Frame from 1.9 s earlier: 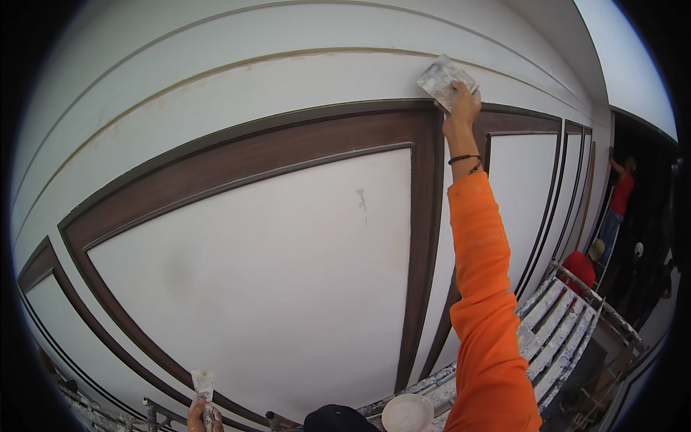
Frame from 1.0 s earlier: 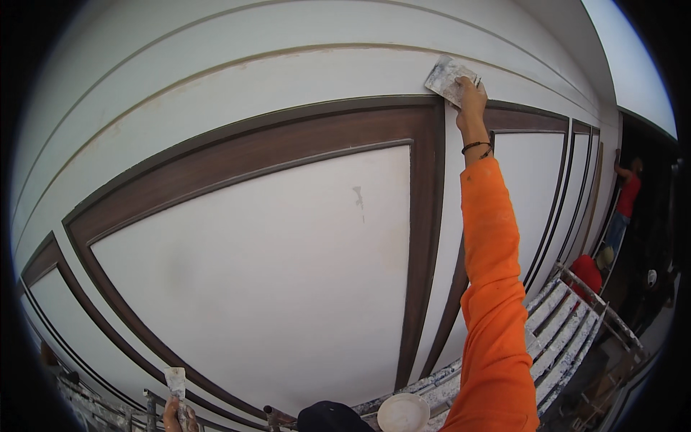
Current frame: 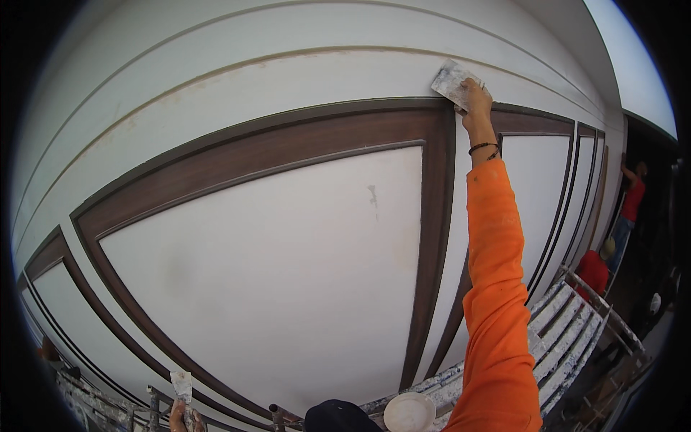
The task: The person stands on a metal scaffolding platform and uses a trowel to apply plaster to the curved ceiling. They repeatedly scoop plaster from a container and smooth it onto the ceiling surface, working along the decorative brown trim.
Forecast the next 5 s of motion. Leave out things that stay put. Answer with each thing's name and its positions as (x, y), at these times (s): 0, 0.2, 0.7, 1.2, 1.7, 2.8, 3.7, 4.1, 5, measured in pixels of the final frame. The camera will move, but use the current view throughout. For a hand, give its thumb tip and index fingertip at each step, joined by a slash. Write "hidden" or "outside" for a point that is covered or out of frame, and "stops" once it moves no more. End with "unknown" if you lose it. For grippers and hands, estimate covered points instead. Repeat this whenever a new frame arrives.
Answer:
wide plaster-stained scraper: (457, 84) (457, 84) (453, 84) (457, 84) (459, 84) (456, 84) (428, 83) (421, 82) (408, 77)
narrow putty knife: (184, 396) (188, 396) (191, 397) (195, 399) (198, 400) (198, 405) (205, 406) (210, 409) (246, 416)
left hand: (178, 398)/(183, 396) (178, 396)/(185, 399) (184, 397)/(189, 400) (188, 400)/(193, 401) (192, 401)/(197, 401) (193, 405)/(200, 405) (200, 409)/(205, 406) (202, 412)/(209, 407) (240, 421)/(247, 410)
right hand: (464, 79)/(466, 80) (462, 79)/(465, 79) (461, 78)/(463, 77) (464, 77)/(464, 78) (465, 76)/(466, 78) (463, 76)/(463, 78) (436, 77)/(439, 77) (431, 77)/(432, 76) (415, 69)/(418, 68)

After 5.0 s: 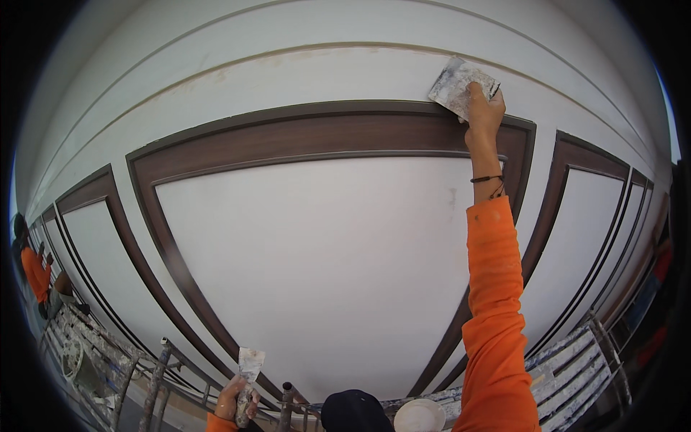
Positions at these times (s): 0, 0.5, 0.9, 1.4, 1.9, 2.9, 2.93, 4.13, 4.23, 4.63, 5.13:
wide plaster-stained scraper: (462, 89) (397, 81) (380, 80) (307, 83) (253, 91) (258, 97) (257, 96) (213, 104) (204, 106) (174, 116) (208, 100)
left hand: (240, 380)/(250, 373) (239, 383)/(250, 377) (231, 385)/(245, 380) (249, 389)/(264, 386) (247, 390)/(262, 384) (238, 386)/(252, 380) (237, 386)/(252, 380) (238, 385)/(250, 382) (238, 385)/(250, 382) (237, 384)/(250, 378) (230, 383)/(241, 381)
right hand: (468, 82)/(472, 82) (403, 73)/(411, 75) (382, 71)/(391, 72) (309, 74)/(324, 73) (250, 82)/(267, 78) (252, 88)/(269, 83) (251, 88)/(267, 83) (207, 96)/(225, 89) (199, 99)/(217, 91) (168, 110)/(185, 101) (209, 96)/(225, 83)

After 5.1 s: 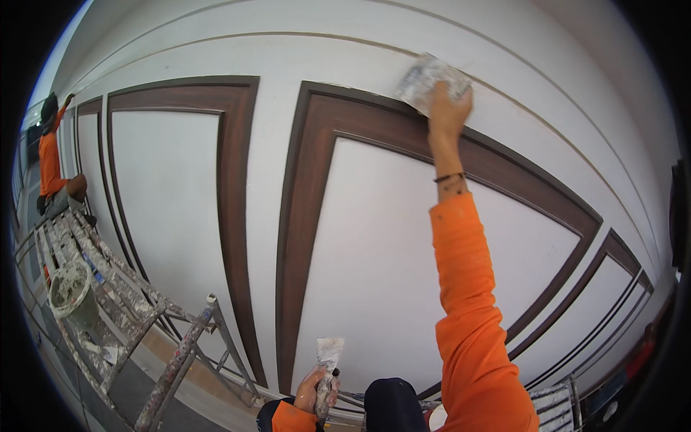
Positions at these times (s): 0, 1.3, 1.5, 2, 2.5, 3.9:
wide plaster-stained scraper: (432, 84) (512, 110) (484, 89) (398, 51) (328, 41) (456, 378)
narrow putty knife: (328, 369) (353, 369) (345, 369) (333, 364) (326, 361) (442, 371)
left hand: (321, 370)/(331, 369) (347, 370)/(354, 367) (340, 370)/(348, 367) (326, 367)/(338, 357) (317, 365)/(328, 352) (447, 382)/(442, 376)
right hand: (444, 85)/(455, 81) (521, 106)/(524, 103) (492, 83)/(497, 82) (399, 42)/(418, 42) (324, 35)/(346, 30) (441, 397)/(456, 377)

